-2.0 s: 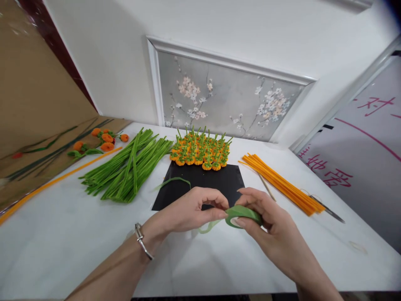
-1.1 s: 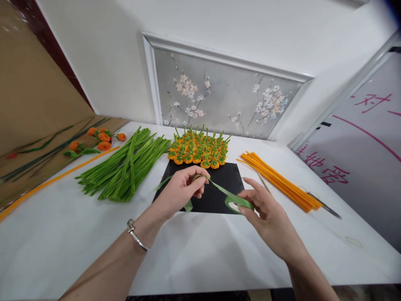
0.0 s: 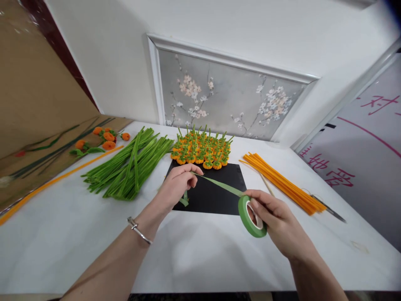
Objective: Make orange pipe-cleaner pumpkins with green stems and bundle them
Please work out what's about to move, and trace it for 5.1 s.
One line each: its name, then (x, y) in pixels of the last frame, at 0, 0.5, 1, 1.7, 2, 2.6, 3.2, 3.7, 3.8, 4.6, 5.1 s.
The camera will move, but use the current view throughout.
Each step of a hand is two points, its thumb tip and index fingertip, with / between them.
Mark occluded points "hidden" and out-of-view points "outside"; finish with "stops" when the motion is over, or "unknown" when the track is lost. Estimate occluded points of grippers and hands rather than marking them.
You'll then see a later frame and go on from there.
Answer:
green floral tape roll: (253, 216) (270, 221) (279, 228) (274, 223) stops
left hand: (196, 177)/(202, 176) (199, 178)/(198, 192) (207, 181)/(202, 195) (207, 183)/(206, 197) (202, 176)/(209, 172) (228, 195)/(226, 207) (221, 202)/(219, 209) (211, 187)/(209, 196) (210, 185)/(208, 193) (200, 171)/(196, 180) (197, 165)/(195, 166)
right hand: (250, 199)/(241, 199) (271, 209)/(266, 206) (274, 210)/(268, 206) (258, 181)/(258, 188) (261, 184)/(261, 191) (234, 194)/(236, 206) (242, 187)/(244, 198) (260, 178)/(261, 190) (266, 175)/(266, 188) (284, 169)/(279, 183) (269, 174)/(266, 179)

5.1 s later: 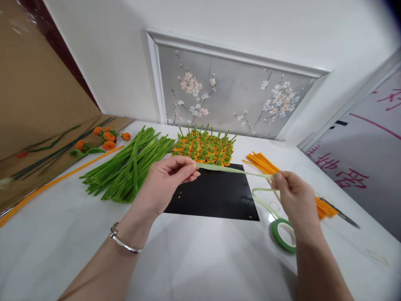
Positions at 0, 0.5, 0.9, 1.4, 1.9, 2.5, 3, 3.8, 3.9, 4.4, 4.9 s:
green floral tape roll: (285, 236) (285, 236) (285, 236) (285, 236) (288, 231) (267, 232) (255, 227) (266, 242) (262, 249) (262, 262) (271, 262)
left hand: (198, 167)/(196, 168) (217, 187)/(214, 188) (218, 189)/(220, 186) (208, 177)/(212, 176) (194, 163)/(197, 163) (215, 183)/(218, 176) (215, 183)/(221, 178) (226, 193)/(236, 191) (237, 205)/(246, 208) (236, 199)/(240, 242) (235, 222)/(228, 230)
right hand: (276, 176)/(273, 182) (231, 192)/(223, 184) (227, 197)/(225, 207) (229, 193)/(226, 202) (291, 213)/(288, 207) (274, 216)/(266, 211) (263, 212)/(255, 207) (269, 223)/(259, 220) (265, 225)/(252, 221) (256, 231)/(243, 235) (261, 233)/(248, 233)

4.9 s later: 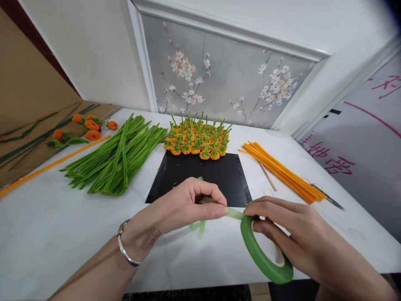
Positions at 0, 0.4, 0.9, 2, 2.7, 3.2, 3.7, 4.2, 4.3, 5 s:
green floral tape roll: (266, 249) (269, 249) (273, 245) (288, 211) (295, 213) stops
left hand: (230, 212)/(223, 220) (228, 207)/(219, 216) (225, 202)/(216, 215) (198, 180)/(199, 189) (211, 191)/(210, 202) (214, 196)/(217, 205) (208, 179)/(208, 189) (201, 169)/(201, 174) (207, 173)/(207, 180) (201, 161)/(205, 167)
right hand: (256, 220)/(243, 221) (258, 219)/(245, 221) (263, 217)/(253, 219) (297, 208)/(299, 214) (281, 195)/(275, 183) (218, 186)/(222, 194) (236, 177)/(241, 185) (236, 175)/(235, 173) (231, 171)/(227, 163) (213, 170)/(211, 173)

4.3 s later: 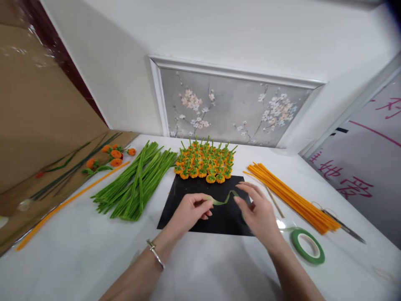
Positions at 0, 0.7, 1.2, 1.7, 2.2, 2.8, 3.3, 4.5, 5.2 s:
orange pipe-cleaner pumpkin with green stem: (211, 178) (211, 178) (211, 174) (217, 174) (225, 187) (222, 194) (222, 195) (225, 206) (224, 208)
left hand: (216, 201)/(216, 206) (211, 189)/(214, 194) (209, 169)/(213, 170) (226, 188)/(214, 186) (232, 202)/(225, 182) (224, 195)/(224, 188) (226, 198)/(227, 192) (228, 200)/(227, 203) (227, 199)/(225, 204)
right hand: (238, 198)/(235, 189) (222, 196)/(220, 199) (232, 188)/(230, 193) (237, 185)/(236, 190) (231, 196)/(227, 201) (232, 196)/(229, 200) (234, 198)/(225, 199) (232, 201)/(226, 206) (230, 200)/(229, 205)

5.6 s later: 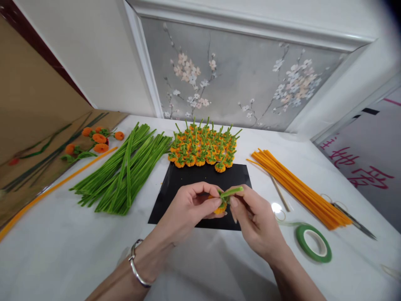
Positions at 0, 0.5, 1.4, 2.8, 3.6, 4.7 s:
orange pipe-cleaner pumpkin with green stem: (221, 206) (219, 198) (221, 202) (215, 190) (218, 194) (222, 199)
left hand: (227, 201)/(219, 203) (226, 202)/(225, 204) (220, 198)/(231, 200) (219, 187)/(220, 183) (222, 193)/(222, 181) (222, 189)/(225, 186)
right hand: (232, 202)/(224, 204) (234, 201)/(225, 202) (231, 202)/(225, 207) (221, 187)/(220, 194) (226, 192)/(221, 195) (231, 192)/(228, 196)

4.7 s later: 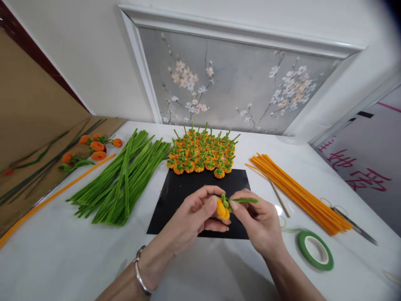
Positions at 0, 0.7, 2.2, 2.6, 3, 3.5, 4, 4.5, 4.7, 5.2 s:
left hand: (222, 200)/(226, 196) (222, 208)/(223, 198) (221, 203)/(225, 192) (227, 214)/(223, 202) (215, 195)/(223, 195) (227, 213)/(225, 204) (221, 200)/(229, 205) (227, 218)/(231, 207) (221, 200)/(226, 196) (224, 215)/(229, 202)

